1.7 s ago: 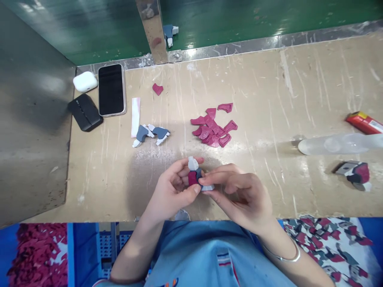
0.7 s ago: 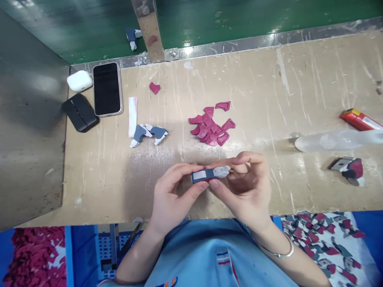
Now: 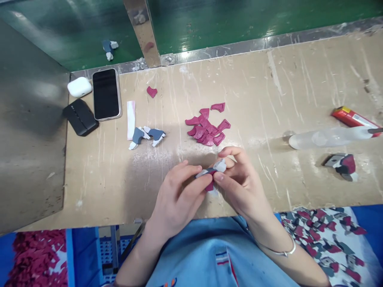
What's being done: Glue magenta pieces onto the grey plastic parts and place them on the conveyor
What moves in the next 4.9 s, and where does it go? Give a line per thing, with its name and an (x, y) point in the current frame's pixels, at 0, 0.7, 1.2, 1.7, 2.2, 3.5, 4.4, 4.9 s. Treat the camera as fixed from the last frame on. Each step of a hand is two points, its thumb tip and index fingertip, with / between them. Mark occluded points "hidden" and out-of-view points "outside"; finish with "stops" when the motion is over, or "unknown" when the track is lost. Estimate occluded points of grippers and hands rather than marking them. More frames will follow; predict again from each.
grey plastic part with magenta cover: (211, 173) (209, 202) (206, 210) (209, 208) (207, 207) (209, 223) (206, 238) (201, 224)
left hand: (202, 187)/(212, 176) (224, 219)/(205, 202) (229, 238)/(200, 214) (225, 231)/(201, 207) (225, 228)/(201, 210) (237, 234)/(207, 223) (222, 244)/(198, 238) (219, 245)/(197, 224)
right hand: (214, 172)/(219, 158) (212, 208)/(207, 196) (202, 216)/(204, 206) (213, 212)/(208, 200) (209, 211)/(205, 198) (220, 225)/(212, 224) (207, 233)/(207, 242) (201, 237)/(204, 218)

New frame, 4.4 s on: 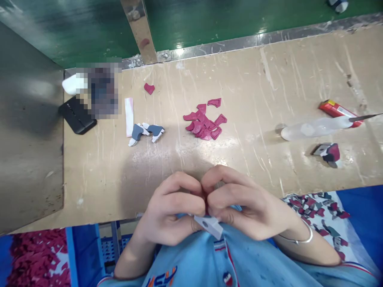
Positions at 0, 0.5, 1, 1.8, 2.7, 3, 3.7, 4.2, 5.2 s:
grey plastic part with magenta cover: (208, 223) (203, 211) (205, 184) (304, 163) (318, 166) stops
grey and white plastic part: (339, 5) (339, 5) (339, 5) (339, 5) outside (286, 27) (191, 181) (194, 167) (194, 168)
translucent glue bottle: (314, 128) (314, 128) (314, 128) (314, 128) (314, 128) (314, 128) (309, 135) (251, 170) (249, 177)
left hand: (223, 226)/(200, 223) (220, 227)/(200, 209) (207, 201)/(195, 176) (169, 142)/(165, 134) (256, 23)/outside (237, 35)/(222, 40) (200, 191)/(187, 162) (200, 177)/(195, 141) (198, 178)/(195, 142)
right hand: (209, 216)/(210, 224) (203, 221)/(206, 203) (213, 188)/(226, 186) (309, 164)/(329, 159) outside outside/(351, 163) (330, 125)/(291, 134) (224, 173)/(223, 157) (212, 179)/(214, 170)

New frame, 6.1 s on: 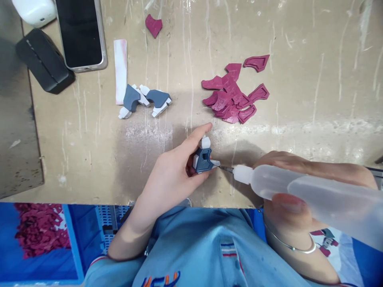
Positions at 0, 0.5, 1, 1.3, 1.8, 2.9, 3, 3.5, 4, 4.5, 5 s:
magenta plastic piece: (259, 93) (259, 93) (259, 93) (259, 93) (259, 93) (250, 93) (250, 92) (208, 166) (202, 162) (198, 168) (196, 167)
translucent glue bottle: (320, 199) (310, 209) (322, 192) (330, 194) (354, 179) outside stops
left hand: (208, 169)/(211, 124) (203, 172)/(213, 125) (203, 171)/(214, 127) (203, 170)/(214, 127) (206, 170)/(213, 129) (206, 166)/(201, 128) (207, 166)/(202, 128) (205, 174)/(209, 129) (200, 174)/(207, 132) (215, 180)/(211, 128) (221, 178)/(207, 131)
right hand: (267, 191)/(266, 198) (248, 203)/(245, 184) (262, 178)/(244, 169) (271, 183)/(250, 167) (341, 176)/(281, 169) (244, 99)/(246, 95) (243, 100)/(245, 94) (225, 179)/(211, 181) (209, 168)/(200, 176) (211, 180)/(218, 175) (211, 177)/(217, 183)

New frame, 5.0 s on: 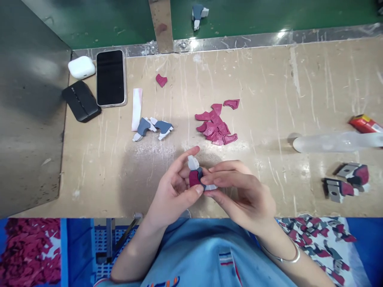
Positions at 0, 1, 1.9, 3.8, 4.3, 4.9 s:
grey and white plastic part: (198, 176) (214, 178) (215, 190) (348, 184) stops
grey and white plastic part: hidden (365, 7) (365, 7) (289, 164) (200, 181) (194, 172)
magenta plastic piece: (194, 179) (211, 185) (215, 185) (347, 182) stops
translucent glue bottle: (330, 143) (330, 143) (330, 143) (330, 143) (315, 151) (264, 185)
left hand: (211, 184)/(201, 151) (219, 184)/(214, 171) (208, 189)/(217, 193) (208, 158)/(182, 140) (186, 176)/(167, 146) (202, 182)/(195, 150)
right hand: (206, 187)/(208, 188) (218, 182)/(237, 170) (230, 206)/(219, 184) outside/(316, 135) (329, 131)/(293, 150) (248, 192)/(247, 166)

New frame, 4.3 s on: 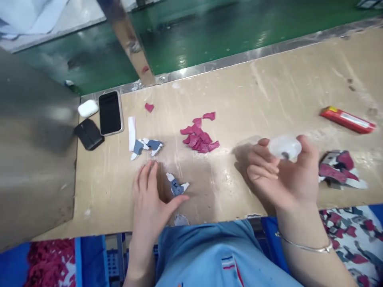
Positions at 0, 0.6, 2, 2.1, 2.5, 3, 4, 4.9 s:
magenta plastic piece: (213, 146) (213, 146) (213, 146) (213, 146) (213, 146) (213, 146) (218, 153) (185, 181)
translucent glue bottle: (285, 147) (238, 184) (248, 194) (246, 195) (238, 187) (241, 183) (287, 140) (287, 140)
left hand: (182, 186)/(160, 160) (194, 190)/(185, 161) (192, 192)/(186, 162) (193, 192)/(186, 162) (193, 193)/(187, 163) (191, 192)/(187, 163) (193, 187)/(187, 161) (193, 190)/(189, 161)
right hand: (287, 130)/(263, 150) (220, 192)/(223, 170) (230, 192)/(230, 183) (228, 195)/(228, 184) (224, 194)/(223, 171) (230, 184)/(230, 170) (217, 154)/(208, 148) (194, 189)/(181, 190)

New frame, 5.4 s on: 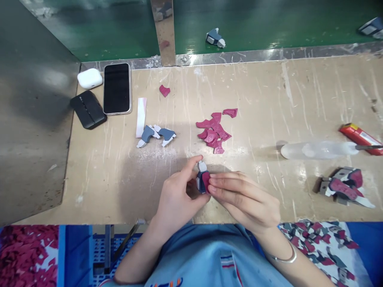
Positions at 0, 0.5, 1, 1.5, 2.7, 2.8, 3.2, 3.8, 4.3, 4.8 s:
grey and white plastic part: (202, 179) (202, 180) (200, 177) (201, 177) (207, 178) (206, 178) (207, 174) (205, 182) (211, 183) (223, 192)
magenta plastic piece: (206, 181) (206, 181) (203, 178) (207, 180) (205, 180) (204, 179) (206, 178) (207, 190) (216, 190) (226, 188)
left hand: (203, 190)/(204, 158) (203, 188)/(203, 158) (199, 186)/(201, 156) (201, 188)/(202, 157) (211, 185)/(202, 152) (211, 185)/(202, 153) (209, 183)/(199, 168) (210, 184)/(211, 180) (209, 181)/(213, 176) (212, 190)/(218, 191)
right hand: (212, 193)/(205, 187) (213, 193)/(202, 192) (211, 187)/(200, 190) (212, 189)/(206, 188) (212, 188)/(230, 184) (211, 189)/(227, 188) (210, 188)/(220, 174) (206, 187)/(205, 179) (217, 194)/(212, 185) (230, 204)/(219, 186)

